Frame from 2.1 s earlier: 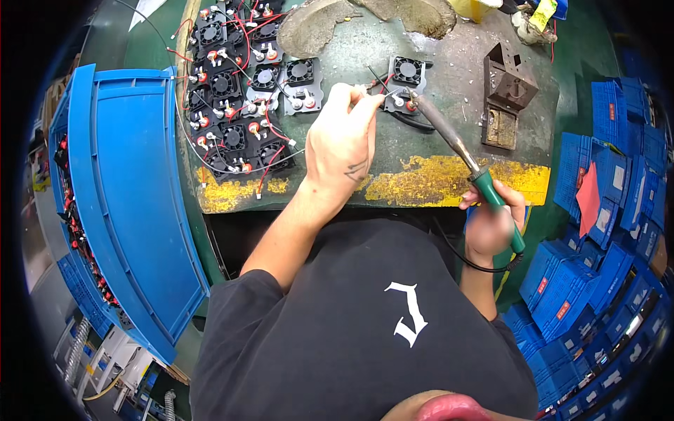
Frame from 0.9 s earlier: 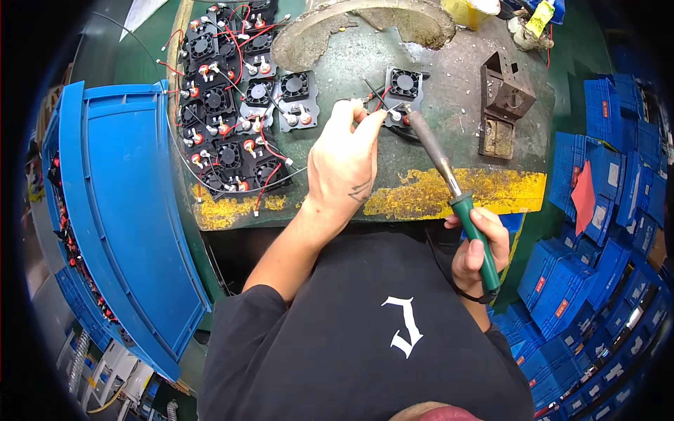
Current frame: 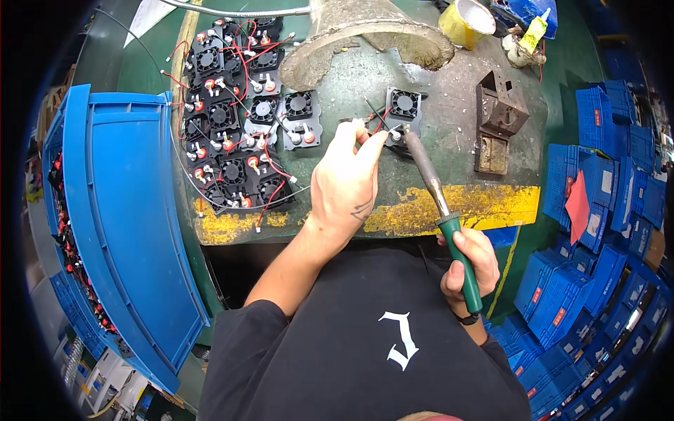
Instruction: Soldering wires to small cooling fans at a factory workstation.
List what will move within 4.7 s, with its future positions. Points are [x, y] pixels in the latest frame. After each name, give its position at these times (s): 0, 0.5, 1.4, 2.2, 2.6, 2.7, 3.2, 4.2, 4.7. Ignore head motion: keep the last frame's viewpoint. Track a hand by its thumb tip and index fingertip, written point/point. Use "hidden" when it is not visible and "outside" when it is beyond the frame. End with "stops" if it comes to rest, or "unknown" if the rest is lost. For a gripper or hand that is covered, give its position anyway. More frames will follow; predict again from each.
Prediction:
green-handled soldering iron: [442, 205] [441, 206] [438, 208] [437, 208] [461, 207] [476, 192] [483, 161] [473, 162] [472, 162]
long silver solder wire: [195, 188] [196, 190] [201, 191] [200, 193] [202, 192] [199, 198] [202, 196] [210, 194] [209, 194]
right hand: [451, 257]/[460, 232] [456, 257]/[460, 231] [443, 255]/[451, 233] [443, 258]/[450, 236] [480, 256]/[484, 226] [511, 242]/[503, 210] [538, 186]/[513, 166] [523, 181]/[500, 167] [521, 181]/[499, 165]

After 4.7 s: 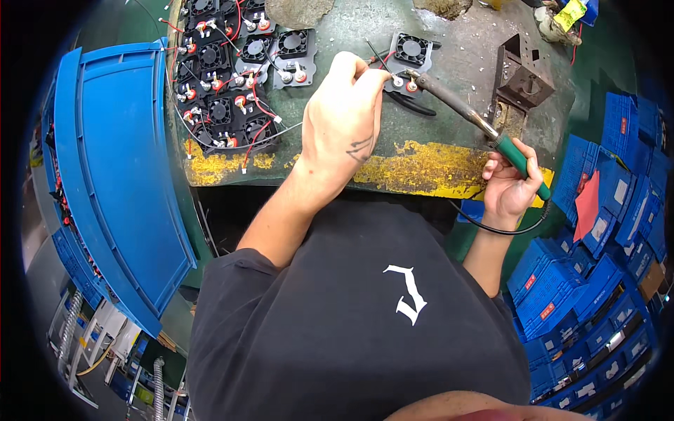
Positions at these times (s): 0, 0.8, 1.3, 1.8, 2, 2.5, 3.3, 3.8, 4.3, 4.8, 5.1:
right hand: [535, 160]/[514, 137] [535, 160]/[513, 137] [537, 164]/[517, 141] [534, 168]/[515, 145] [532, 167]/[513, 145] [525, 169]/[508, 147] stops

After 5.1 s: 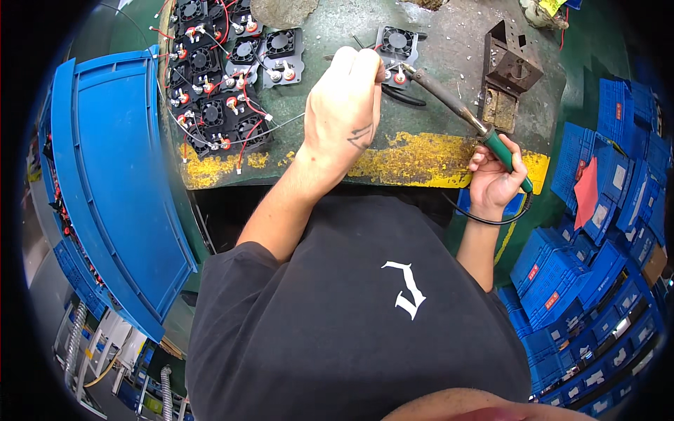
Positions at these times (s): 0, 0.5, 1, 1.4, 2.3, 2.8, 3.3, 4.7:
green-handled soldering iron: [476, 125] [476, 125] [476, 126] [475, 126] [482, 125] [483, 126] [487, 130] [499, 134]
long silver solder wire: [184, 131] [184, 131] [185, 131] [181, 134] [181, 141] [184, 144] [189, 147] [190, 145]
left hand: [374, 78]/[377, 73] [374, 79]/[377, 74] [375, 79]/[379, 75] [364, 82]/[369, 75] [358, 146]/[360, 140] [359, 149]/[357, 144] [358, 149]/[356, 146] [355, 150]/[352, 147]
right hand: [520, 155]/[500, 134] [519, 156]/[500, 135] [519, 157]/[500, 136] [517, 156]/[499, 136] [520, 158]/[503, 137] [524, 161]/[507, 141] [526, 167]/[511, 145] [535, 174]/[521, 151]

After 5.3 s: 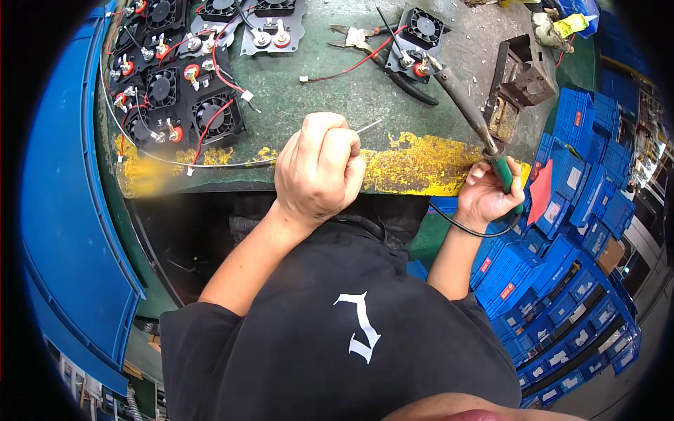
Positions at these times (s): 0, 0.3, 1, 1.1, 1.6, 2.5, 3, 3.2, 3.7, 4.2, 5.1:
green-handled soldering iron: [487, 139] [485, 135] [485, 133] [485, 134] [482, 134] [487, 130] [516, 141] [552, 157] [544, 145] [536, 154] [541, 151]
right hand: [521, 183]/[510, 158] [521, 181]/[508, 155] [520, 179]/[507, 154] [519, 181]/[507, 156] [516, 184]/[507, 160] [521, 178]/[510, 153] [533, 188]/[528, 163] [552, 204]/[547, 179] [549, 197]/[546, 171] [543, 211]/[541, 181] [541, 195]/[535, 170]

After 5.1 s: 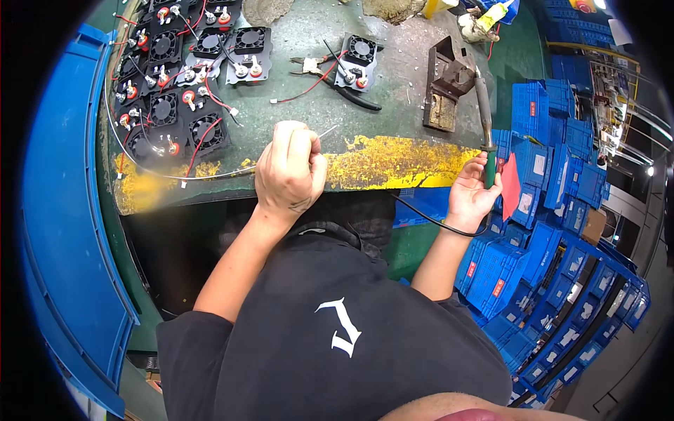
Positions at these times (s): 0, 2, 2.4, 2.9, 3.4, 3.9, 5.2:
green-handled soldering iron: [488, 135] [484, 144] [486, 143] [487, 139] [484, 135] [480, 141] [441, 129]
right hand: [497, 173]/[486, 152] [492, 183]/[481, 166] [489, 181]/[481, 174] [502, 185]/[493, 162] [499, 181]/[491, 160] [495, 187]/[487, 166] [462, 166]/[453, 144]

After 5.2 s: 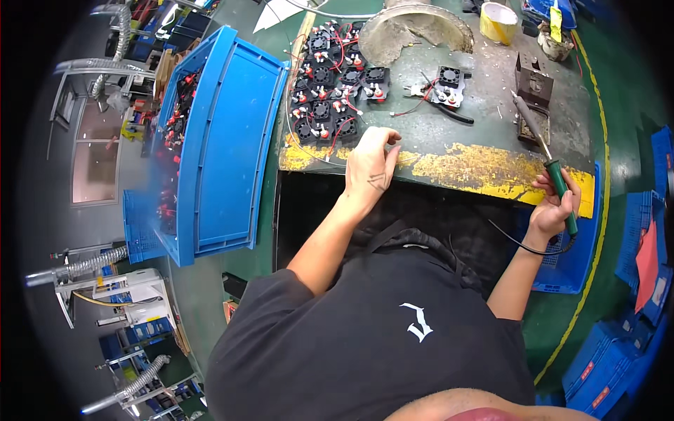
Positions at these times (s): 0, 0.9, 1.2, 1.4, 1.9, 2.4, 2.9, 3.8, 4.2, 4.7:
green-handled soldering iron: [546, 151] [547, 157] [550, 155] [552, 158] [555, 160] [554, 163] [553, 157] [553, 150] [551, 151] [551, 155]
black cooling fan on plate with wires: [449, 86] [447, 87] [447, 85] [446, 85] [387, 65] [332, 54] [342, 58] stops
black cooling fan on plate with wires: hidden hidden hidden hidden hidden hidden hidden [178, 132] [185, 130] [142, 136]
left hand: [397, 149]/[395, 137] [458, 114]/[424, 98] [451, 110]/[422, 97] [449, 112]/[424, 98] [390, 104]/[362, 81] [343, 71]/[316, 69] [354, 84]/[329, 82] [179, 133]/[171, 143] [183, 131]/[177, 134] [138, 139]/[135, 133]
right hand: [569, 190]/[562, 168] [573, 195]/[563, 174] [579, 197]/[567, 174] [580, 198]/[568, 177] [585, 199]/[573, 176] [582, 200]/[571, 178] [581, 194]/[569, 173] [583, 188]/[569, 166] stops

